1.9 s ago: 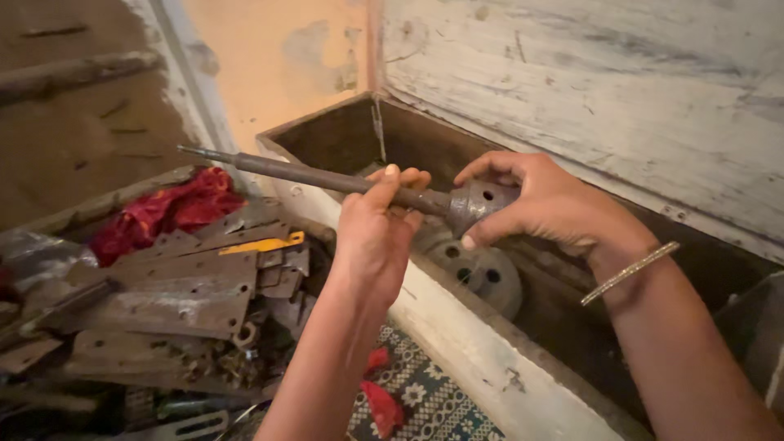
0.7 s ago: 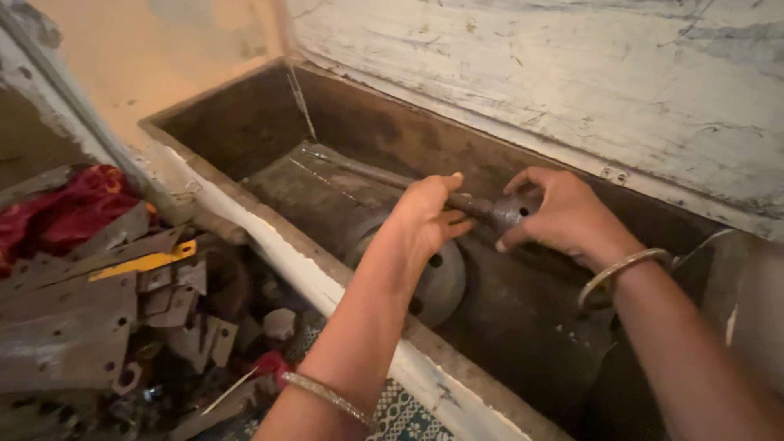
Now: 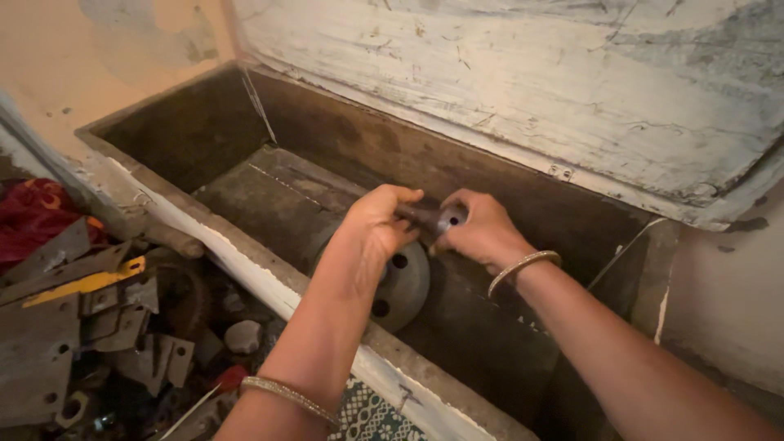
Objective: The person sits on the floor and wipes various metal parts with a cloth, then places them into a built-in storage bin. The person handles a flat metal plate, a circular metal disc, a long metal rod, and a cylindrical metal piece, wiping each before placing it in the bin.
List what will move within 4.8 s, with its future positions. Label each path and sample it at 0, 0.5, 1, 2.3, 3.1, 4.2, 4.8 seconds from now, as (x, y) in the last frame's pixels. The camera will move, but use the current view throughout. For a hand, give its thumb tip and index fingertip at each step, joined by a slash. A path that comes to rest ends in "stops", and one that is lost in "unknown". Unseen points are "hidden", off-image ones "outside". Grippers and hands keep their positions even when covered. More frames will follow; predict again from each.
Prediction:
long metal shaft with cylindrical head: (390, 206) (339, 243) (330, 249) hidden hidden hidden hidden
left hand: (416, 191)/(417, 193) (383, 204)/(373, 217) (366, 205)/(341, 223) (231, 251)/(208, 216) outside outside outside
right hand: (436, 249)/(444, 212) (388, 304)/(399, 276) (393, 306)/(391, 276) (266, 305)/(238, 269) outside outside outside

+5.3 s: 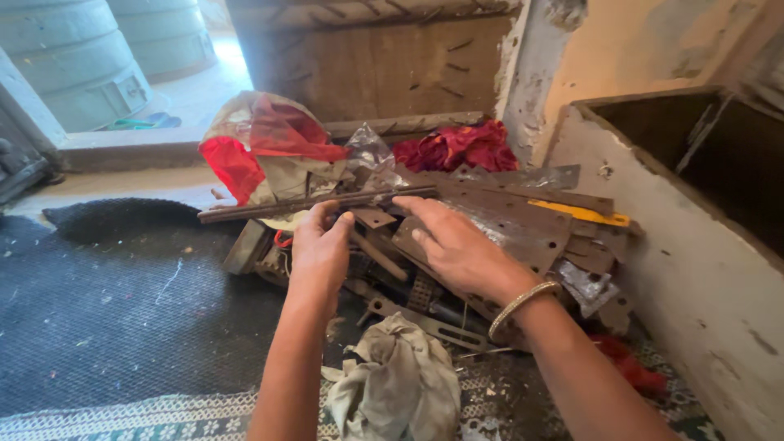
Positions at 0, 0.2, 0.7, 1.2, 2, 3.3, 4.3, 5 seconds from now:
flat slotted metal bar: (416, 318) (416, 318) (416, 318) (416, 318) (417, 318) (377, 288) (270, 210) (261, 231)
off-white wiping cloth: (396, 382) (396, 382) (396, 382) (396, 382) (396, 382) (396, 382) (396, 382) (384, 395)
left hand: (350, 215)/(343, 206) (347, 219)/(338, 211) (346, 252)/(339, 247) (355, 265)/(346, 259) (364, 295)/(360, 289) (372, 230)/(377, 233) (218, 194)/(258, 195) (198, 215)/(236, 213)
right hand: (416, 235)/(399, 200) (395, 235)/(381, 204) (381, 287)/(369, 255) (388, 300)/(372, 273) (395, 322)/(384, 304) (360, 257)/(355, 247) (317, 353)/(344, 290) (363, 363)/(361, 349)

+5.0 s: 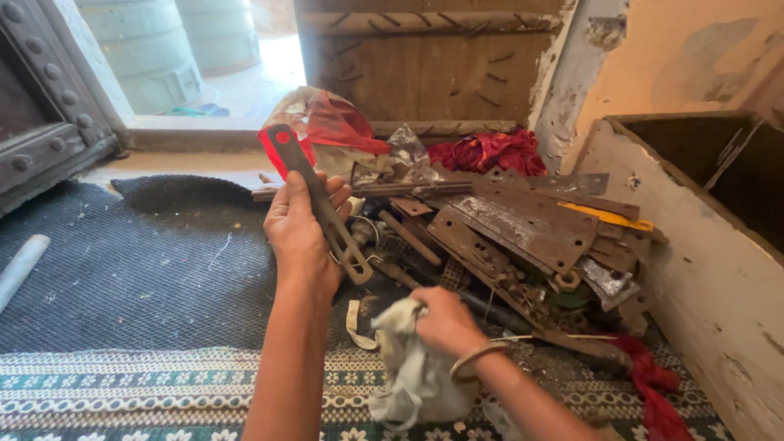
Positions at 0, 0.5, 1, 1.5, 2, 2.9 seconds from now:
flat slotted metal bar: (320, 203) (397, 232) hidden hidden hidden (488, 179)
off-white wiping cloth: (412, 365) (414, 204) (419, 206) (474, 193) (509, 157) (522, 243)
left hand: (292, 174)/(318, 177) (369, 182)/(386, 180) (404, 175)/(421, 165) (486, 162)/(504, 154) (525, 139)/(552, 127) (461, 142)/(480, 150)
right hand: (405, 322)/(402, 312) (440, 193)/(440, 149) (445, 232)/(437, 195) (520, 200)/(520, 155) (555, 174)/(567, 129) (562, 196)/(549, 174)

